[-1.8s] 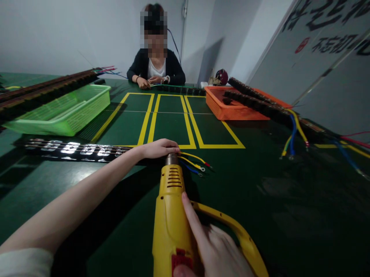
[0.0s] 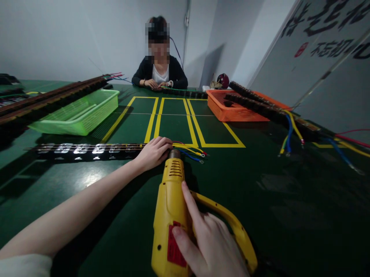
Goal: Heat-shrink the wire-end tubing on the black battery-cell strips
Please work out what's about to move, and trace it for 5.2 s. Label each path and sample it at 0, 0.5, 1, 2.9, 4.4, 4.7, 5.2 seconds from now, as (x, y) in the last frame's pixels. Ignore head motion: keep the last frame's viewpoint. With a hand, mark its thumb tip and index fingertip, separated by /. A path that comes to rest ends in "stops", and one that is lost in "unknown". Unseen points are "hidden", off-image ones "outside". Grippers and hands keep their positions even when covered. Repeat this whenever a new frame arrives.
yellow heat gun: (172, 212) (198, 215) (199, 217) (205, 214) (196, 199) (197, 199) (169, 194)
right hand: (179, 222)/(184, 182) (210, 222)/(209, 186) (217, 225)/(214, 187) (238, 251)/(235, 225) (219, 233)/(229, 191) (219, 235)/(223, 194) (193, 231)/(192, 202)

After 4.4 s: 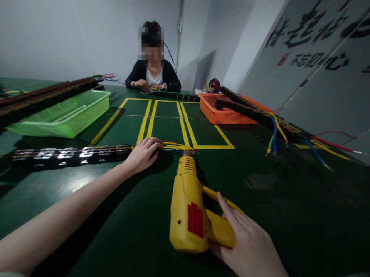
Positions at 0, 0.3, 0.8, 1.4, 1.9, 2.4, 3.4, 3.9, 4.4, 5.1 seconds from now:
yellow heat gun: (188, 200) (188, 200) (160, 196) (168, 199) (184, 198) (158, 195) (181, 209) (162, 205) (145, 204) (182, 209)
right hand: (210, 233)/(219, 191) (209, 234)/(213, 194) (184, 233)/(184, 203) (192, 230)/(194, 204) (208, 232)/(208, 214) (183, 230)/(182, 213) (212, 241)/(199, 213) (189, 237)/(180, 209) (171, 236)/(165, 210) (222, 247)/(201, 216)

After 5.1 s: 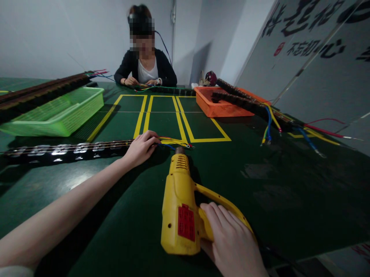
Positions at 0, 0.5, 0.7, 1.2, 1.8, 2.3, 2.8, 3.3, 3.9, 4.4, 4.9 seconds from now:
yellow heat gun: (180, 200) (162, 191) (151, 189) (153, 188) (182, 197) (174, 196) (149, 195) (168, 204) (182, 207) (159, 204) (155, 201)
left hand: (154, 145)/(160, 143) (154, 145)/(161, 143) (155, 145)/(161, 143) (155, 145)/(162, 143) (155, 145)/(161, 143) (157, 144)/(161, 143) (157, 145)/(160, 143) (158, 146)/(160, 145) (159, 148)/(166, 143) stops
right hand: (219, 233)/(198, 206) (187, 220)/(178, 197) (171, 220)/(169, 198) (147, 243)/(170, 182) (193, 252)/(199, 187) (170, 254)/(184, 175) (137, 262)/(158, 177) (159, 272)/(175, 185) (174, 273)/(191, 188) (146, 271)/(164, 186) (140, 261)/(162, 183)

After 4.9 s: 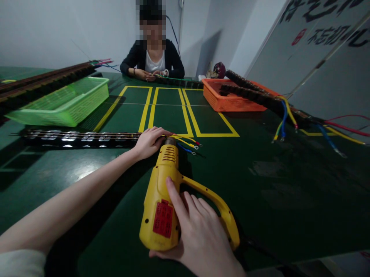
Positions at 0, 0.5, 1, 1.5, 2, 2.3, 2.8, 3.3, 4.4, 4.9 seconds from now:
yellow heat gun: (162, 194) (185, 196) (187, 195) (181, 194) (162, 192) (165, 192) (185, 195) (185, 194) (183, 191) (185, 191)
left hand: (165, 137)/(172, 135) (165, 139)/(172, 137) (166, 141)/(167, 135) (160, 141)/(165, 139) (166, 142)/(168, 140) (165, 142)/(167, 139) (164, 146)/(168, 140) (162, 146)/(168, 138) stops
right hand: (147, 250)/(169, 176) (173, 255)/(194, 180) (176, 253)/(195, 179) (166, 250)/(191, 179) (147, 251)/(169, 175) (148, 253)/(173, 175) (175, 254)/(194, 180) (175, 252)/(195, 180) (170, 251)/(192, 177) (175, 246)/(194, 176)

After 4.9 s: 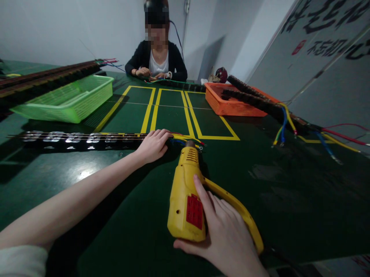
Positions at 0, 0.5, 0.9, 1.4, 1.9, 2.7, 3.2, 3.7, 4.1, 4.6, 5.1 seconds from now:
yellow heat gun: (187, 191) (170, 187) (181, 189) (194, 191) (177, 186) (188, 191) (185, 189) (166, 187) (177, 187) (203, 188) (185, 183)
left hand: (165, 145)/(172, 137) (166, 144)/(172, 137) (167, 144)/(172, 137) (167, 144)/(172, 137) (169, 144)/(172, 139) (170, 143)/(172, 139) (175, 136)/(172, 138) (176, 133)/(171, 137) (176, 134)/(171, 139) (175, 133)/(171, 138) (170, 132)/(176, 123)
right hand: (175, 245)/(197, 176) (156, 244)/(178, 170) (168, 247)/(190, 174) (182, 243)/(205, 178) (159, 238)/(185, 172) (175, 249)/(198, 179) (173, 245)/(196, 176) (150, 238)/(175, 172) (162, 239)/(186, 174) (191, 231)/(216, 176) (168, 232)/(195, 172)

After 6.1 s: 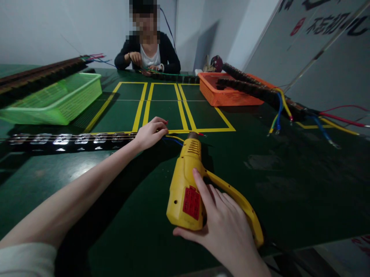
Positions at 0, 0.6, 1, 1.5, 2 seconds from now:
yellow heat gun: (187, 182) (176, 183) (153, 185) (170, 185) (193, 185)
left hand: (167, 130)/(167, 135) (169, 121)/(169, 131) (167, 120)/(168, 132) stops
right hand: (175, 232)/(196, 169) (162, 233)/(186, 170) (132, 245)/(159, 171) (154, 241)/(177, 171) (181, 230)/(204, 173)

